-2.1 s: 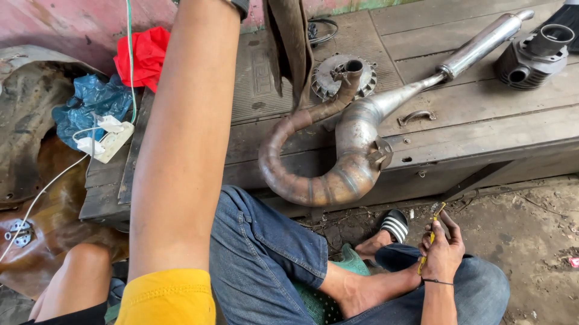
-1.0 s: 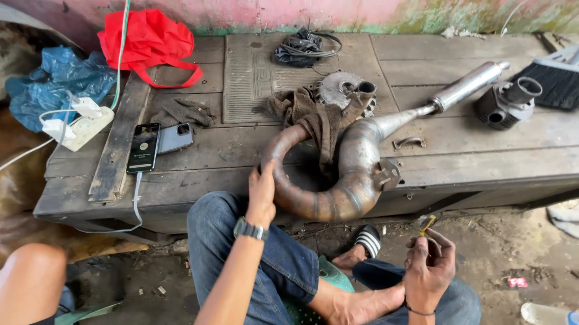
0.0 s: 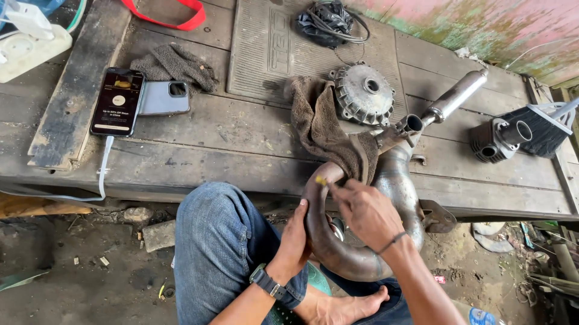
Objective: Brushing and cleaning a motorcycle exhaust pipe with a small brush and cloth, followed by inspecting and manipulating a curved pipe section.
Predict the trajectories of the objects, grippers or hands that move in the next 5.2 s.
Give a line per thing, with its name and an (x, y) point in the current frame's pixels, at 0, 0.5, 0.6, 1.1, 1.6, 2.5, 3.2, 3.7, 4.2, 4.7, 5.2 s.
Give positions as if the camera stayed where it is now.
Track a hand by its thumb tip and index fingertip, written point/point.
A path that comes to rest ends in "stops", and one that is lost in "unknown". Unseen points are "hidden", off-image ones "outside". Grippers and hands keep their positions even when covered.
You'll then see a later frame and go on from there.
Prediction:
curved metal exhaust pipe: (396, 185) (394, 166) (394, 176) (397, 168) (393, 173) (401, 174) (400, 184) (397, 192) (397, 195) (402, 194) (405, 188)
small yellow brush: (329, 186) (339, 165) (322, 187) (332, 164) (318, 179) (333, 163) (311, 182) (322, 195) (336, 184) (355, 171) (353, 173)
left hand: (302, 202)/(311, 204) (327, 217)/(321, 214) (328, 219)/(324, 217) (327, 222)/(317, 212) (327, 223)/(324, 219) (332, 217)/(327, 214) (337, 223)/(321, 212) (331, 220)/(311, 209) (330, 222)/(307, 214) (333, 217)/(305, 208) (332, 217)/(313, 213)
right hand: (340, 197)/(332, 186) (357, 180)/(341, 168) (340, 200)/(326, 201) (346, 175)/(345, 171) (340, 192)/(337, 191) (352, 179)/(347, 177) (335, 199)/(342, 202) (350, 196)/(344, 189) (345, 209)/(335, 202) (361, 194)/(352, 190) (367, 192)/(355, 185)

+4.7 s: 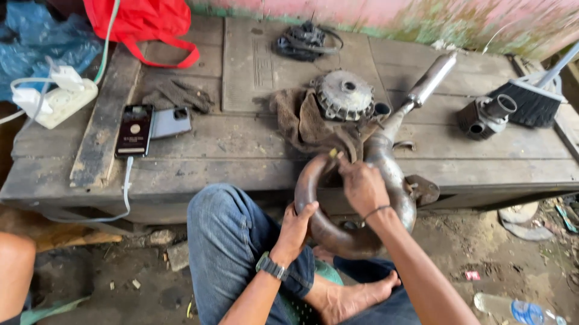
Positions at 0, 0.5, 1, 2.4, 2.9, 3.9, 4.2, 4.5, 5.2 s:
small yellow brush: (337, 157) (333, 158) (329, 176) (367, 199) (368, 200) (386, 218) (406, 231) (413, 243) (345, 168)
left hand: (321, 198)/(302, 199) (320, 198)/(309, 202) (308, 200)/(291, 188) (136, 127)/(142, 110) (127, 117)/(130, 105) (136, 175)/(128, 162) (247, 203)/(242, 182) (322, 194)/(306, 173) (300, 175)/(313, 187)
right hand: (346, 176)/(339, 175) (348, 171)/(338, 168) (339, 185)/(328, 172) (365, 204)/(368, 189) (366, 206)/(370, 191) (382, 218)/(386, 199) (404, 233)/(408, 218) (411, 242)/(415, 229) (350, 177)/(344, 159)

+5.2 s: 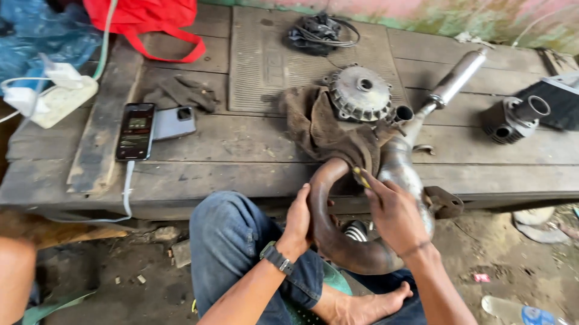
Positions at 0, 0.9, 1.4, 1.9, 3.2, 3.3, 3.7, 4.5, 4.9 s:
curved metal exhaust pipe: (400, 173) (400, 183) (408, 172) (406, 166) (411, 187) (405, 185) (408, 187) (405, 184) (407, 177)
small yellow brush: (364, 181) (318, 183) (330, 158) (322, 164) (354, 158) (342, 169) (352, 161) (329, 166) (338, 152)
left hand: (312, 185)/(326, 196) (307, 186)/(323, 200) (307, 188)/(331, 205) (319, 194)/(319, 194) (314, 185)/(323, 197) (311, 184)/(318, 196) (310, 186)/(314, 197) (313, 186)/(326, 197) (312, 187)/(329, 202)
right hand: (369, 192)/(362, 170) (333, 204)/(330, 207) (342, 172)/(347, 172) (335, 172)/(336, 176) (360, 172)/(353, 158) (347, 185)/(339, 174) (357, 178)/(350, 177) (341, 188)/(339, 191) (351, 169)/(348, 171)

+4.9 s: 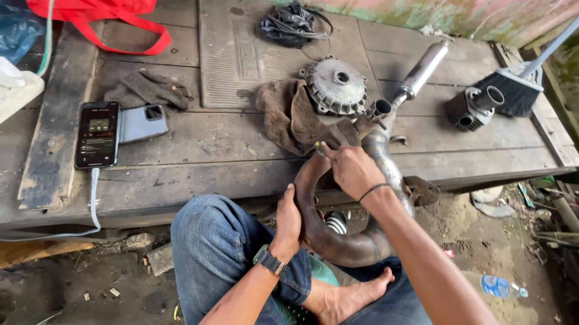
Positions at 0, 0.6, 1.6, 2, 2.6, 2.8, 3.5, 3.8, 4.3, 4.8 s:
small yellow brush: (320, 148) (307, 152) (315, 176) (334, 161) (330, 158) (325, 158) (314, 160) (322, 158) (329, 156) (318, 178)
left hand: (295, 184)/(312, 198) (289, 187)/(314, 200) (282, 181)/(300, 188) (289, 178)/(303, 190) (290, 182)/(307, 190) (290, 182)/(306, 192) (291, 183)/(308, 196) (291, 183)/(312, 202) (290, 183)/(299, 191) (297, 180)/(312, 193)
right hand: (334, 164)/(331, 166) (315, 168)/(322, 169) (323, 193)/(313, 187) (341, 175)/(337, 160) (343, 169)/(332, 163) (339, 171)/(330, 174) (326, 173)/(325, 184) (334, 173)/(324, 173) (343, 168)/(330, 154) (324, 190)/(315, 185)

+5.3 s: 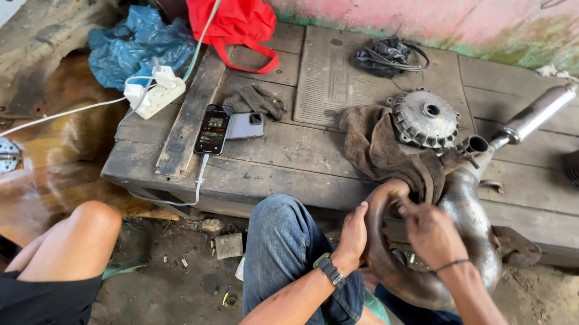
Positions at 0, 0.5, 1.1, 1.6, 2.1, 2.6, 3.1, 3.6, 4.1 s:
curved metal exhaust pipe: (465, 209) (469, 208) (470, 211) (471, 217) (474, 210) (475, 214) (470, 212) (486, 215) (458, 215)
large brown cloth: (384, 149) (384, 149) (384, 149) (384, 149) (384, 149) (384, 149) (384, 149) (390, 147) (345, 171)
small yellow brush: (398, 199) (409, 190) (416, 189) (384, 189) (390, 179) (385, 183) (405, 186) (448, 186) (360, 201)
left hand: (364, 202)/(380, 214) (364, 201)/(380, 214) (367, 200)/(368, 211) (362, 210)/(377, 216) (360, 205)/(384, 223) (364, 208)/(385, 220) (365, 203)/(366, 212) (375, 202)/(371, 212) (358, 211)/(360, 216)
right hand: (409, 215)/(398, 213) (414, 205)/(411, 191) (411, 207)/(403, 201) (392, 207)/(393, 214) (400, 193)/(397, 196) (389, 194)/(387, 199) (408, 203)/(401, 191) (441, 193)/(448, 175) (359, 213)/(362, 204)

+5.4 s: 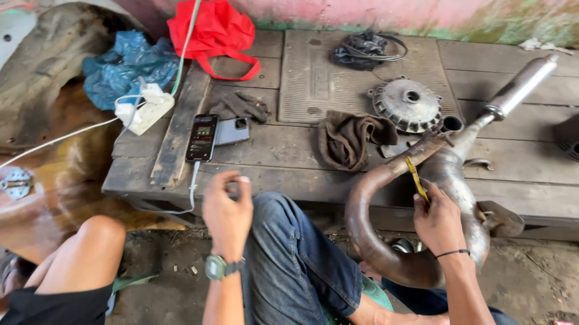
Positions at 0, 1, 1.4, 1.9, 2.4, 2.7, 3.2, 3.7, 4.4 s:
small yellow brush: (417, 180) (407, 183) (405, 185) (401, 201) (396, 202) (394, 203) (394, 220) (386, 200) (385, 268)
white phone charging cable: (192, 209) (192, 209) (192, 209) (192, 209) (192, 209) (192, 209) (155, 213) (143, 218) (107, 301)
left hand: (243, 181)/(238, 176) (200, 171)/(190, 157) (203, 171)/(187, 148) (202, 170)/(190, 171) (199, 167)/(192, 168) (199, 166)/(193, 169) (198, 167)/(192, 170) (209, 198)/(201, 200) outside
right hand: (418, 196)/(420, 179) (407, 199)/(411, 183) (406, 200)/(409, 183) (400, 212)/(408, 203) (396, 215)/(402, 209) (393, 207)/(400, 200) (388, 202)/(395, 186) (383, 216)/(383, 200) outside

